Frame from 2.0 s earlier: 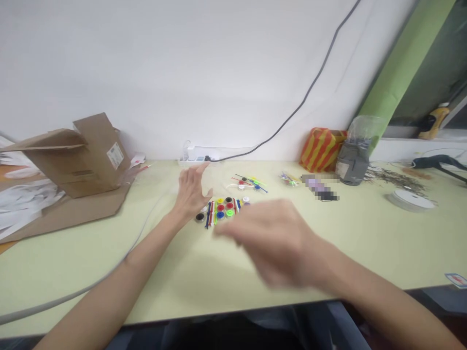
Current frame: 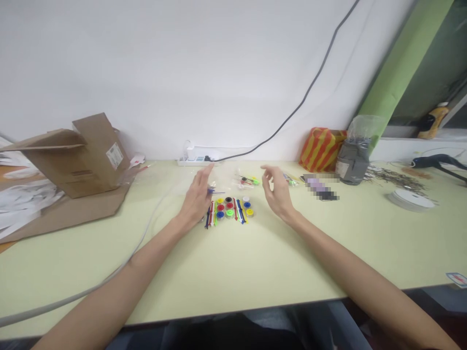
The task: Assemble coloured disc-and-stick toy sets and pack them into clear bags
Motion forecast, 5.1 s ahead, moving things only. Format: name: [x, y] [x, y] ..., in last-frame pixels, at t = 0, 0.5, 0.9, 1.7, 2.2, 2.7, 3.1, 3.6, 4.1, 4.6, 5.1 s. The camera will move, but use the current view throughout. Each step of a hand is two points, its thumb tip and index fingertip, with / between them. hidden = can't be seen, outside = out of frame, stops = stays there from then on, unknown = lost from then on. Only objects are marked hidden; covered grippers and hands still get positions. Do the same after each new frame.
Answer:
clear plastic bag: [223, 183] [224, 183] [224, 183] [230, 188] [203, 174] [215, 176] [222, 184] [229, 200] stops
blue disc-and-stick toy: [212, 192] [213, 192] [212, 193] [218, 196] [197, 185] [207, 187] [211, 194] [220, 203] hidden hidden hidden
green disc-and-stick toy: [255, 182] [255, 182] [260, 178] [221, 192] [207, 178] [218, 184] [223, 191] [232, 203] [231, 210] stops
yellow disc-and-stick toy: [250, 181] [250, 181] hidden hidden [253, 179] [254, 178] [256, 146] [229, 167] [217, 192] [216, 196] [219, 199]
black disc-and-stick toy: [244, 180] [244, 180] [244, 180] [244, 180] [244, 180] [244, 180] [244, 180] [244, 180] [244, 180] [246, 181] [243, 145]
left hand: [208, 190]/[214, 164] [204, 195]/[217, 166] [203, 195]/[215, 166] [214, 200]/[223, 171] [214, 182]/[206, 173] [223, 188]/[224, 181] [228, 197]/[230, 187] [236, 210]/[240, 193] [232, 202]/[238, 189] [233, 202]/[234, 184] [236, 206]/[239, 188]
right hand: [266, 181]/[259, 172] [266, 186]/[267, 188] [273, 180]/[272, 183] [252, 188]/[240, 182] [261, 184]/[260, 179] [261, 178]/[261, 176] [262, 148]/[259, 150] [241, 160]/[238, 163] [234, 148]/[225, 151] [247, 182]/[250, 184] [253, 137]/[249, 139]

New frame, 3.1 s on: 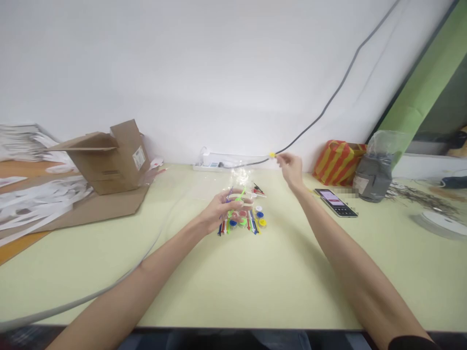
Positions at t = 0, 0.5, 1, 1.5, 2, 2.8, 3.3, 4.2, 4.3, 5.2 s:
clear plastic bag: [239, 192] [245, 208] [245, 207] [243, 203] [246, 205] [244, 206] [244, 206] [244, 212] [245, 213] [240, 203]
blue disc-and-stick toy: [228, 200] [236, 211] hidden hidden hidden hidden hidden hidden hidden hidden
green disc-and-stick toy: [240, 198] [248, 212] [248, 219] [246, 218] [245, 220] [246, 219] [245, 220] [243, 225] [242, 225] [238, 216]
yellow disc-and-stick toy: [271, 156] [248, 175] [234, 199] [232, 202] [235, 206] [235, 203] [234, 205] [238, 212] [238, 211] [233, 205]
black disc-and-stick toy: [256, 188] [256, 188] [256, 188] [259, 189] [262, 154] [243, 198] [243, 205] [248, 212] [248, 211] [242, 203]
red disc-and-stick toy: [254, 191] [254, 191] [254, 191] [254, 191] [254, 191] [254, 191] [258, 187] [252, 191] [253, 188] [246, 196]
left hand: [245, 205]/[246, 195] [252, 218]/[255, 201] [249, 211]/[254, 197] [249, 210]/[249, 192] [252, 214]/[255, 197] [253, 216]/[254, 193] [253, 214]/[254, 195] [255, 221]/[258, 196] [255, 220]/[258, 196] [250, 209]/[248, 193]
right hand: [278, 157]/[274, 160] [260, 170]/[257, 173] [253, 157]/[244, 159] [260, 190]/[263, 193] [272, 147]/[267, 149] [258, 157]/[252, 159] [265, 188]/[264, 189] [247, 178]/[247, 178] [247, 175]/[248, 175] [266, 198]/[266, 199]

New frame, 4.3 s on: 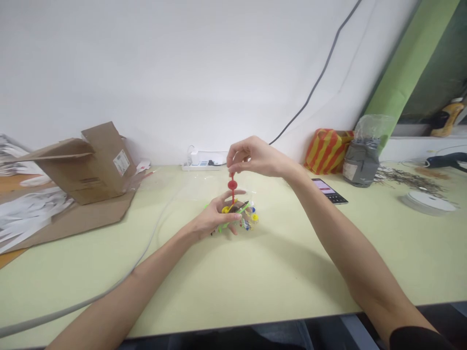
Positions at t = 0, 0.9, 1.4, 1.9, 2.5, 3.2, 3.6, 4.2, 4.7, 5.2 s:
clear plastic bag: [233, 211] [229, 200] [228, 209] [230, 209] [230, 207] [251, 226] [248, 221] [249, 227] [246, 228] [252, 216]
green disc-and-stick toy: [230, 224] [226, 215] [230, 222] [231, 222] [235, 218] [252, 242] [248, 235] [251, 242] [247, 246] [262, 230]
yellow disc-and-stick toy: [226, 209] [222, 203] [223, 208] [225, 210] [232, 220] [242, 234] [239, 226] [241, 233] [239, 234] [250, 222]
black disc-and-stick toy: [236, 208] [230, 200] [234, 207] [237, 210] [241, 207] [252, 236] [247, 228] [249, 234] [247, 237] [262, 222]
red disc-and-stick toy: [233, 185] [231, 194] [235, 200] [237, 203] [238, 201] [258, 227] [254, 217] [255, 222] [254, 225] [267, 210]
white disc-and-stick toy: hidden [244, 191] [246, 143] [233, 171] [229, 200] [248, 224] [243, 217] [245, 221] [243, 223] [256, 209]
left hand: [243, 216]/[246, 192] [237, 206]/[235, 190] [240, 212]/[242, 192] [240, 214]/[242, 197] [241, 210]/[244, 193] [243, 202]/[254, 197] [237, 194]/[238, 197] [239, 196]/[236, 196] [236, 199]/[232, 207] [237, 200]/[223, 208]
right hand: [229, 172]/[231, 172] [257, 193]/[257, 194] [261, 137]/[260, 144] [237, 159]/[237, 166] [237, 171]/[241, 172] [265, 184]/[264, 192] [258, 190]/[264, 204] [258, 193]/[257, 196] [265, 193]/[262, 206] [266, 184]/[266, 192]

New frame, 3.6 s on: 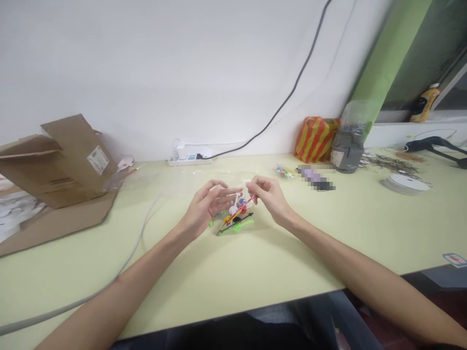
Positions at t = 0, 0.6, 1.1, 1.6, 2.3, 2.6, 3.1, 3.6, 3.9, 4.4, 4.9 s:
clear plastic bag: [235, 214] [233, 221] [229, 221] [228, 210] [261, 175] stops
green disc-and-stick toy: [237, 227] [241, 234] [237, 238] [251, 222] [265, 181] hidden hidden hidden hidden hidden hidden
yellow disc-and-stick toy: [228, 220] [230, 226] [228, 227] [239, 214] hidden hidden hidden hidden hidden hidden hidden
black disc-and-stick toy: [236, 221] [239, 226] [237, 230] [251, 214] hidden hidden hidden hidden hidden hidden hidden
red disc-and-stick toy: [243, 209] [244, 215] [243, 217] [256, 201] hidden hidden hidden hidden hidden hidden hidden
white disc-and-stick toy: [233, 210] [235, 214] [233, 216] [244, 201] hidden hidden hidden hidden hidden hidden hidden
white plastic disc: [239, 196] [239, 196] [239, 196] [239, 196] [239, 196] [239, 196] [241, 196] [235, 198] [231, 201] [231, 200] [223, 195]
left hand: [224, 187]/[226, 190] [226, 189]/[224, 189] [223, 192]/[220, 201] [224, 193]/[210, 203] [220, 195]/[210, 210] [208, 187]/[203, 201] [219, 196]/[222, 201] [235, 206]/[235, 194] [236, 206]/[234, 203] [234, 204]/[233, 200] [225, 197]/[224, 194]
right hand: [246, 182]/[253, 195] [246, 184]/[246, 188] [253, 184]/[251, 198] [254, 175]/[255, 183] [260, 162]/[258, 156] [246, 179]/[241, 175] [246, 195]/[242, 196] [239, 191]/[240, 196] [232, 198]/[234, 201] [235, 197]/[235, 200] [234, 203]/[234, 204]

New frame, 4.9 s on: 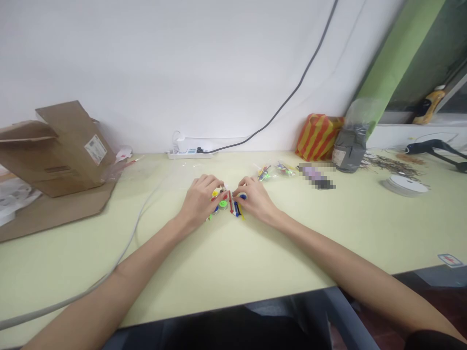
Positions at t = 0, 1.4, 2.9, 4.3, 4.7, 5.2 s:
white plastic disc: [224, 190] [230, 189] [236, 195] [229, 195] [234, 195] [246, 180]
white plastic stick: [233, 202] [226, 189] [229, 191] [223, 196] [227, 194] [242, 178]
left hand: [225, 192]/[224, 189] [231, 194]/[233, 189] [237, 199]/[240, 195] [236, 197]/[238, 199] [233, 196]/[233, 184] [222, 194]/[225, 173]
right hand: [234, 198]/[233, 199] [246, 181]/[249, 188] [238, 188]/[245, 190] [240, 195]/[235, 192] [235, 197]/[232, 197] [250, 180]/[251, 181]

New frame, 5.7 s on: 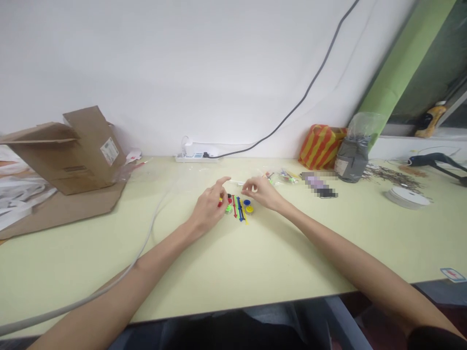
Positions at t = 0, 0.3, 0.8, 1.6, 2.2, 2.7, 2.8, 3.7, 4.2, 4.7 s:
blue plastic disc: [247, 202] [249, 200] [235, 198] [231, 195] [236, 200] [238, 201] [239, 200] [238, 200] [237, 199] [242, 189]
blue plastic stick: [239, 209] [239, 209] [239, 209] [245, 204] [231, 205] [233, 202] [234, 202] [233, 202] [236, 200] [238, 188]
left hand: [226, 197]/[231, 180] [231, 199]/[236, 185] [237, 202]/[237, 199] [232, 199]/[235, 194] [232, 206]/[238, 202] [240, 207]/[243, 203] [241, 206]/[243, 201] [240, 203]/[243, 200] [239, 204]/[239, 194] [223, 192]/[226, 174]
right hand: [242, 191]/[243, 191] [249, 200]/[248, 202] [242, 200]/[240, 199] [248, 200]/[244, 203] [247, 201]/[244, 207] [243, 198]/[246, 202] [244, 197]/[247, 201] [243, 195]/[247, 201] [242, 202]/[237, 203] [246, 188]/[241, 189]

